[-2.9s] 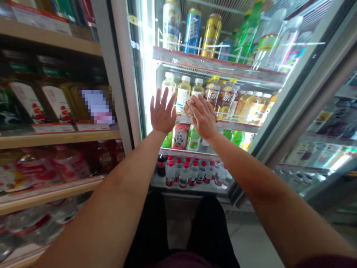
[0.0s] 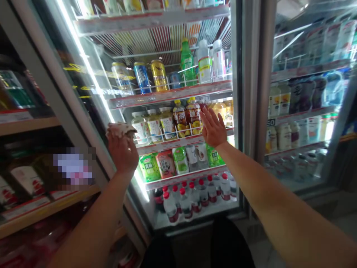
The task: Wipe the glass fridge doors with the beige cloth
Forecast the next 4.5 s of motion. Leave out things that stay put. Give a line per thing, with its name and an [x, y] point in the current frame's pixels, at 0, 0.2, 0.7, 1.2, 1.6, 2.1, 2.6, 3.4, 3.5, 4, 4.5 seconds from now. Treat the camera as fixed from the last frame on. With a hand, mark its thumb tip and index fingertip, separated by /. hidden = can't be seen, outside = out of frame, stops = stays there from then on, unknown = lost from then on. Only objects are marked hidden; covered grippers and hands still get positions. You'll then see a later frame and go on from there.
beige cloth: hidden [129, 140] [129, 137] [121, 133] [125, 132] [129, 121] [126, 114] [145, 111] [146, 111] [153, 114] [163, 123]

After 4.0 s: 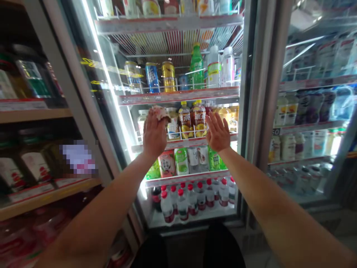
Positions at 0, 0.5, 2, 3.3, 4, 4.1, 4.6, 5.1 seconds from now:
beige cloth: [160, 114] [169, 123] [165, 144] [190, 124] [186, 131] [191, 126] [201, 118] [204, 123]
left hand: [163, 126]/[167, 119] [167, 133]/[174, 127] [169, 160]/[167, 144] [132, 158]/[137, 148] [147, 141]/[142, 126] stops
right hand: [209, 130]/[205, 116] [208, 131]/[205, 115] [172, 149]/[159, 140] [195, 134]/[184, 123] [193, 137]/[182, 127] [196, 134]/[185, 123] [203, 133]/[197, 121] [207, 135]/[203, 122]

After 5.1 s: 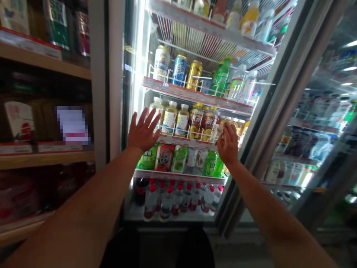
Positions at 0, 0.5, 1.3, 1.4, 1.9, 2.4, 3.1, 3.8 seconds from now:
beige cloth: [222, 130] [216, 137] [214, 136] [213, 137] [207, 144] [196, 122] [194, 96] [198, 101]
left hand: [160, 129]/[161, 114] [160, 130]/[162, 113] [160, 130]/[162, 113] [160, 130]/[162, 113] [160, 130]/[162, 113] [160, 130]/[162, 113] [159, 130]/[160, 115] [175, 93]/[169, 71]
right hand: [219, 141]/[223, 128] [213, 150]/[215, 138] [211, 151]/[211, 140] [211, 151]/[212, 140] [207, 151]/[206, 139] [201, 128]/[195, 115] [198, 104]/[193, 90] [202, 109]/[196, 95]

